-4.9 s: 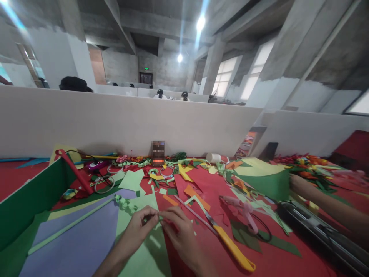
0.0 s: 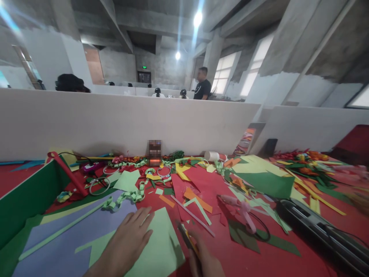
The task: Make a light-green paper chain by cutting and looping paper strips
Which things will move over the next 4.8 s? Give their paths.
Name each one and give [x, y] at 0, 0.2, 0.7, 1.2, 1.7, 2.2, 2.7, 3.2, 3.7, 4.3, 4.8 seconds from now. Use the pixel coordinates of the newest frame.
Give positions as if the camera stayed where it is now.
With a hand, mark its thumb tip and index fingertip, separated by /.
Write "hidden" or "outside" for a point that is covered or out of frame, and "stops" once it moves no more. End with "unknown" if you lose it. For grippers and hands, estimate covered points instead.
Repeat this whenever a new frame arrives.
yellow utility knife: [191, 243] [167, 223] [160, 227] [162, 230] stops
left hand: [148, 228]/[154, 214] [150, 234]/[157, 218] [147, 230]/[154, 217] [146, 229]/[154, 215] [145, 229]/[154, 215] [146, 229]/[156, 215] [145, 226]/[155, 216] [155, 210]/[157, 213] unknown
right hand: [189, 243]/[183, 226] [173, 237]/[164, 219] [166, 241]/[159, 220] [166, 243]/[159, 222] [167, 242]/[158, 222] [169, 242]/[158, 222] [169, 243]/[159, 222] stops

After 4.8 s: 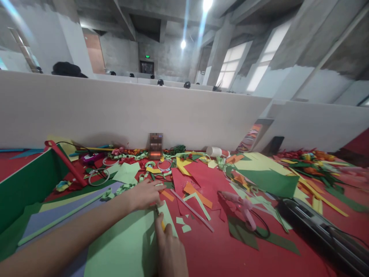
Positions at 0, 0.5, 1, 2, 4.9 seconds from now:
yellow utility knife: [163, 225] [162, 227] [163, 230] [167, 234] hidden
large light-green paper sheet: [134, 239] [134, 239] [134, 239] [134, 239] [127, 245]
left hand: [153, 204]/[160, 208] [153, 206]/[158, 208] [153, 206]/[158, 208] [153, 204]/[159, 207] [130, 215]/[136, 217]
right hand: [170, 238]/[158, 216] [168, 237]/[158, 218] [169, 239]/[159, 220] [174, 245]/[162, 223] unknown

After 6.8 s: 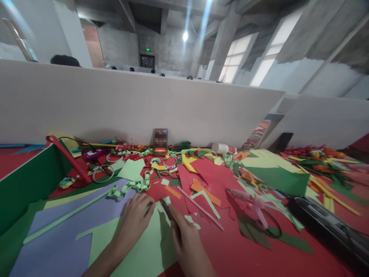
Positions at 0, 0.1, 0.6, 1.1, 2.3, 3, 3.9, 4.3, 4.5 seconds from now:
yellow utility knife: [171, 218] [172, 218] [169, 217] [168, 217] [167, 218] [167, 218] [165, 219] [172, 226] [172, 229]
left hand: [153, 203]/[154, 207] [154, 203]/[154, 207] [155, 201]/[157, 205] [156, 202]/[157, 205] [154, 201]/[156, 205] [154, 201]/[157, 204] [154, 201]/[156, 205] [155, 206]/[166, 201] [155, 205]/[158, 200]
right hand: [175, 222]/[167, 205] [175, 222]/[168, 204] [173, 224]/[165, 203] [173, 224]/[165, 203] [172, 226]/[164, 205] [172, 227]/[164, 205] [172, 228]/[163, 206] [178, 236]/[170, 214] [178, 241]/[171, 217]

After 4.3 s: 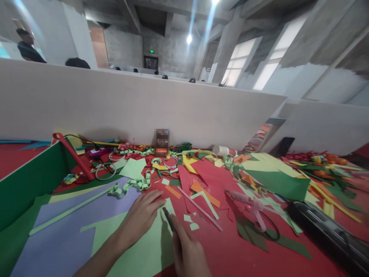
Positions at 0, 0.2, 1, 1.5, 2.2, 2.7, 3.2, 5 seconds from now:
yellow utility knife: [172, 225] [172, 228] [169, 230] [170, 241] [174, 256] [172, 248] [171, 246] hidden
left hand: [155, 205]/[166, 200] [155, 204]/[158, 199] [154, 208]/[155, 212] [154, 207]/[161, 205] [164, 217]/[173, 204] [164, 217]/[173, 205] [164, 217]/[173, 206] [161, 213]/[165, 205]
right hand: [177, 235]/[170, 213] [177, 240]/[170, 217] [175, 241]/[167, 217] [182, 263]/[168, 231] [183, 267]/[165, 238] [187, 271]/[171, 238] [185, 269]/[171, 240] unknown

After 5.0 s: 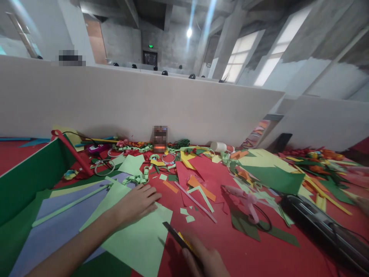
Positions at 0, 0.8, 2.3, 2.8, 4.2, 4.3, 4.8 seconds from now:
yellow utility knife: hidden [167, 242] [218, 229] [227, 227] stops
large light-green paper sheet: [130, 227] [120, 231] stops
short light-green paper strip: hidden hidden hidden [166, 217] [162, 201] [164, 199] [161, 201]
left hand: [158, 206]/[162, 199] [162, 218]/[168, 195] [162, 225]/[168, 204] [162, 213]/[170, 203] [162, 197]/[161, 198] stops

